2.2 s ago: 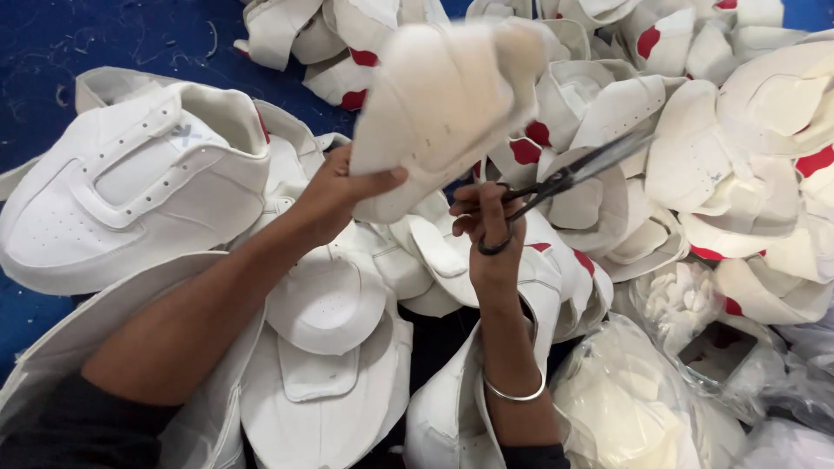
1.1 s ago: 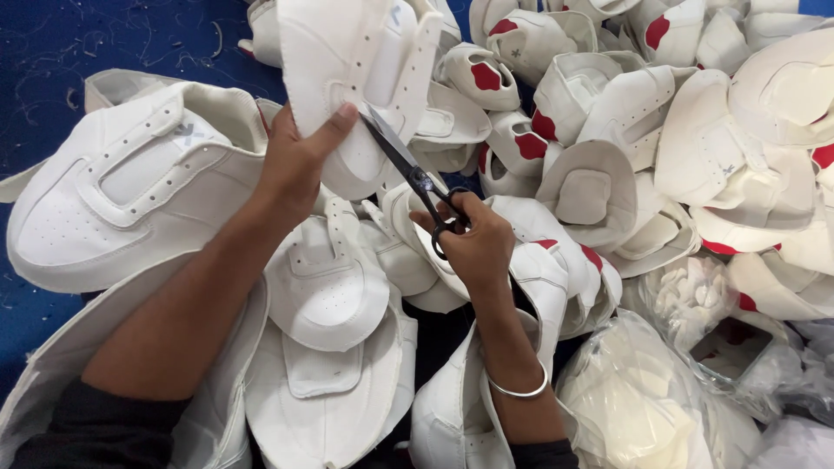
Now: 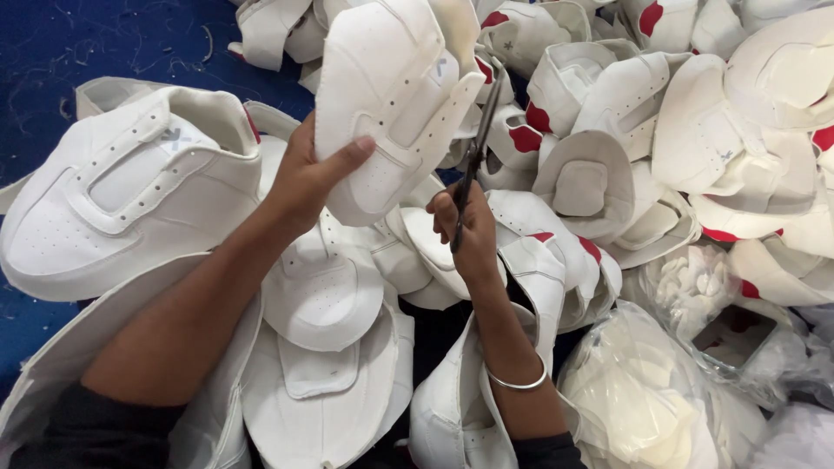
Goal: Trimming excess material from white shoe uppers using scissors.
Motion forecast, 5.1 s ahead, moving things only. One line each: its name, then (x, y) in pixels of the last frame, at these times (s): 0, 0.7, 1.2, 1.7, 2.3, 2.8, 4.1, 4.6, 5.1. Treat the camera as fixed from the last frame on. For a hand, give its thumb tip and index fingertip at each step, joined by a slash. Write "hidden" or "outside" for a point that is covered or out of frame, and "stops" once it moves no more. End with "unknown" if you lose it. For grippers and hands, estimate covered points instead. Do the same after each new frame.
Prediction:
black-handled scissors: (474, 156) (514, 150) (555, 187) (584, 198) (548, 177) (544, 183) (553, 194) (543, 195) (463, 184)
white shoe upper with red heel patch: (391, 104) (381, 98) (430, 140) (417, 117) (431, 115) (445, 154) (452, 137) (442, 136) (399, 104)
left hand: (368, 143)/(366, 108) (348, 133)/(345, 94) (395, 199)/(402, 165) (383, 172)/(386, 137) (391, 181)/(392, 155) (409, 256)/(458, 211) (409, 198)/(404, 185) (405, 194)/(405, 181) (369, 155)/(368, 149)
right hand: (446, 200)/(444, 201) (476, 181)/(465, 205) (480, 182)/(493, 195) (504, 185)/(510, 197) (477, 188)/(473, 202) (489, 210)/(475, 178) (462, 218)/(484, 158) (452, 220)/(469, 159) (457, 206)/(435, 210)

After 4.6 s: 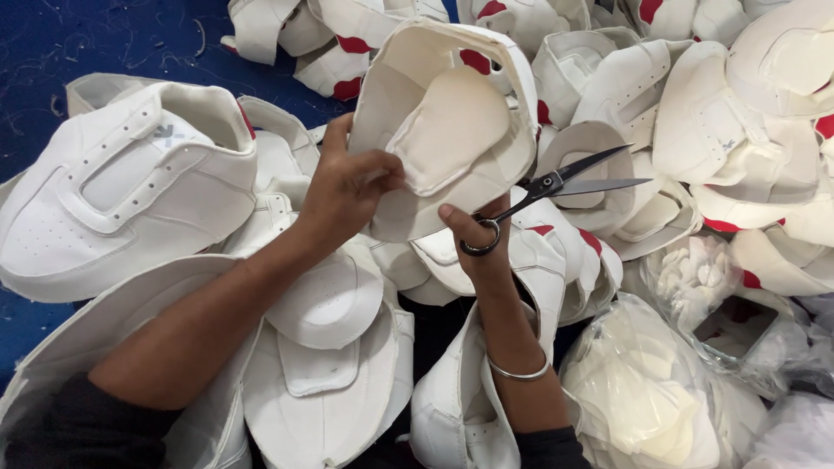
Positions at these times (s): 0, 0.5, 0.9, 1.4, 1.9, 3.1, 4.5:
black-handled scissors: (543, 186) (462, 177) (399, 185) (409, 174) (529, 164) (454, 147) outside
white shoe upper with red heel patch: (440, 128) (396, 95) (337, 64) (344, 70) (438, 126) (797, 62) (797, 62)
left hand: (403, 187)/(402, 174) (366, 148)/(365, 141) (330, 113)/(325, 106) (332, 113)/(329, 108) (387, 168)/(379, 159) (388, 229)/(424, 197) (413, 195)/(402, 178)
right hand: (452, 213)/(468, 150) (456, 199)/(434, 203) (441, 225)/(414, 259) (438, 226)/(420, 256) (445, 198)/(449, 172) (445, 185)/(459, 185) (451, 51)/(472, 58)

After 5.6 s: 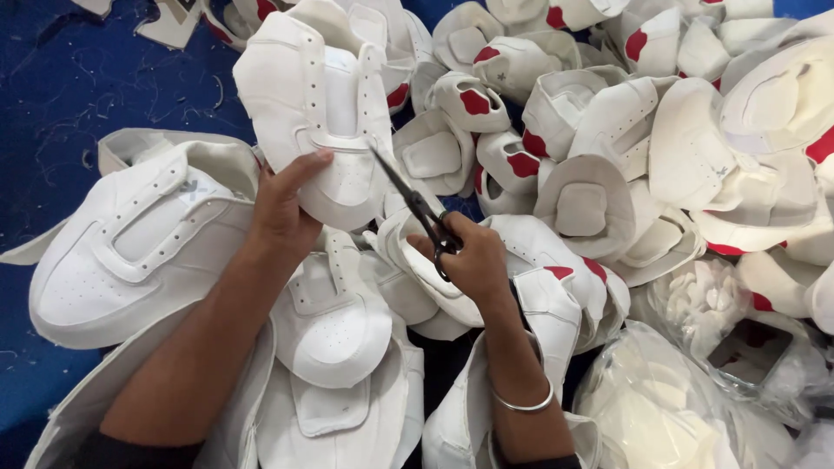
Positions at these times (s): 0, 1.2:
black-handled scissors: (416, 205) (498, 186)
white shoe upper with blue logo: (319, 115) (376, 132)
left hand: (327, 158)/(317, 118) (351, 168)/(363, 141)
right hand: (411, 240)/(442, 241) (418, 229)/(448, 219)

